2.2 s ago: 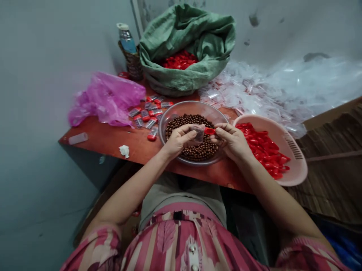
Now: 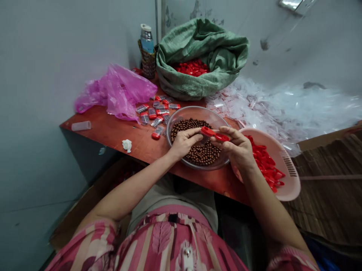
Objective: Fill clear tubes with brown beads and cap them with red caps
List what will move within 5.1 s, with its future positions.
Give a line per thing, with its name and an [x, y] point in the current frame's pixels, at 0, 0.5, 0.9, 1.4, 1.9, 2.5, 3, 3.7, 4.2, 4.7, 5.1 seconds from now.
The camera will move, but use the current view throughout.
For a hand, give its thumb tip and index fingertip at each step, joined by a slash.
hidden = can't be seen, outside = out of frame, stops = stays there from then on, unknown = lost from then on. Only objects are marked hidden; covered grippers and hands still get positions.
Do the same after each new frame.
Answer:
red plastic cap: [209, 132] [212, 141] [206, 136] hidden hidden hidden hidden hidden hidden hidden hidden
clear plastic tube: hidden hidden hidden hidden hidden [203, 131] [185, 138] [203, 134] [207, 135] stops
left hand: [204, 135]/[207, 129] [206, 142]/[212, 137] [204, 138]/[209, 133] [176, 109]/[176, 101] [196, 130]/[197, 125] [200, 135]/[204, 127] [183, 126]/[186, 118] [204, 139]/[208, 132] [210, 139]/[209, 135] [211, 136]/[208, 134] [203, 123]/[209, 135]
right hand: [222, 141]/[221, 128] [213, 140]/[204, 139] [209, 135]/[203, 134] [226, 125]/[227, 123] [222, 118]/[223, 113] [202, 138]/[199, 127] [188, 143]/[181, 138] [204, 143]/[204, 129] [235, 140]/[231, 135] [259, 149]/[257, 148] [247, 136]/[249, 128]

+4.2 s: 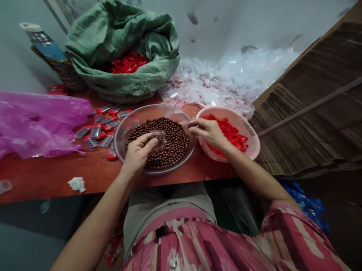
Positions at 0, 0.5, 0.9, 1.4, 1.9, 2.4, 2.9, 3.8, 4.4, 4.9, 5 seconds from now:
clear plastic tube: [158, 138] [160, 139] [160, 140] [162, 140] [160, 142] [165, 146] [159, 141] [157, 139] [109, 117] hidden hidden
red plastic cap: hidden hidden [204, 109] [163, 134] [160, 135] [164, 141] [159, 131] [155, 129] [106, 107] hidden hidden
left hand: [162, 141]/[163, 136] [160, 138]/[161, 135] [145, 128]/[162, 135] [161, 145]/[166, 138] [161, 146]/[166, 139] [165, 150]/[171, 146] [157, 141]/[161, 135] [156, 137]/[157, 135] [118, 120]/[112, 111] [133, 133]/[134, 127] [131, 133]/[133, 127]
right hand: [191, 129]/[187, 125] [223, 125]/[222, 124] [202, 120]/[203, 111] [168, 140]/[166, 134] [163, 145]/[164, 138] [167, 149]/[157, 138] [162, 151]/[154, 125] [158, 145]/[153, 121] [169, 108]/[166, 97] unknown

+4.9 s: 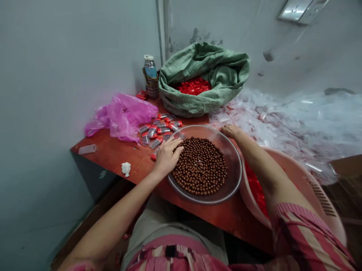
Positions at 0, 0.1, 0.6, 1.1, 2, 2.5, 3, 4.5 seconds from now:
clear plastic tube: hidden hidden [196, 152] [192, 162] [205, 159] [208, 162] [209, 166] [207, 161]
red plastic cap: hidden hidden hidden hidden hidden hidden [283, 168] [222, 170]
left hand: [181, 146]/[184, 141] [180, 146]/[183, 141] [176, 145]/[181, 139] [177, 145]/[182, 137] [206, 164]/[203, 152] [211, 168]/[211, 160] [211, 168]/[211, 160] [203, 162]/[209, 157]

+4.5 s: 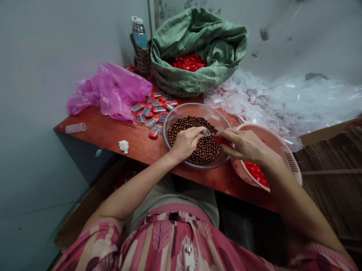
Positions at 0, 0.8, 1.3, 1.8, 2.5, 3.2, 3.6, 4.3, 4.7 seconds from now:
clear plastic tube: [206, 133] [205, 139] [205, 141] [200, 136] [204, 137] [196, 126] hidden hidden hidden
red plastic cap: [219, 140] [211, 138] [210, 140] [205, 135] [210, 134] [199, 120] hidden hidden hidden
left hand: [202, 134]/[208, 130] [204, 140]/[210, 136] [203, 142]/[208, 138] [201, 138]/[207, 135] [202, 138]/[208, 133] [191, 124]/[193, 117] [175, 114]/[174, 106] [178, 119]/[180, 118] [177, 120]/[180, 117]
right hand: [221, 145]/[214, 137] [213, 143]/[209, 137] [212, 144]/[207, 139] [208, 138]/[201, 130] [213, 130]/[204, 129] [212, 116]/[202, 122] [236, 111]/[234, 109] [228, 115]/[227, 110] [195, 135]/[193, 137]

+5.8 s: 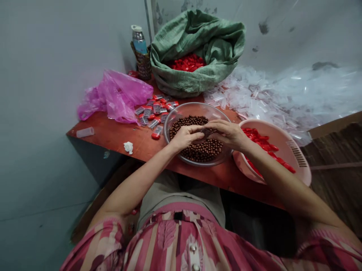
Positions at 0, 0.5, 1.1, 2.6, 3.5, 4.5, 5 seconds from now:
left hand: [207, 135]/[208, 130] [206, 140]/[206, 135] [209, 135]/[205, 132] [203, 132]/[206, 129] [202, 137]/[207, 135] [202, 134]/[207, 131] [173, 110]/[173, 101]
right hand: [210, 136]/[205, 128] [211, 144]/[208, 142] [273, 145]/[268, 143] [212, 132]/[208, 126] [207, 138]/[204, 132] [206, 129]/[203, 132] [235, 106]/[237, 107]

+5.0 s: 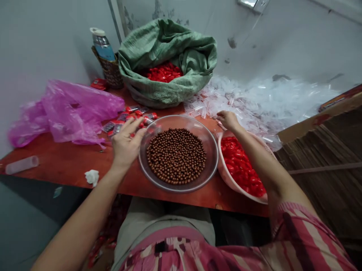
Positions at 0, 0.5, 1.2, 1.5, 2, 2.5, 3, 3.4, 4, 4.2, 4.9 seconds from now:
clear plastic tube: hidden hidden [185, 139] [183, 150] [178, 151] [179, 152] [180, 153] [180, 159] [180, 163] [181, 163] [178, 157]
left hand: [146, 129]/[146, 119] [157, 139]/[160, 135] [184, 143]/[184, 142] [183, 156]/[183, 156] [175, 151]/[172, 147] [169, 147]/[168, 137] [176, 158]/[180, 149] [180, 163]/[184, 156] [182, 165]/[185, 157] [183, 166]/[184, 158] [182, 158]/[179, 151]
right hand: [215, 117]/[216, 118] [216, 115]/[219, 118] [187, 143]/[183, 134] [185, 161]/[180, 143] [176, 159]/[175, 147] [181, 163]/[176, 162] [180, 163]/[178, 151] [183, 163]/[177, 154] [186, 166]/[183, 160] [186, 168]/[186, 163] [251, 154]/[250, 153]

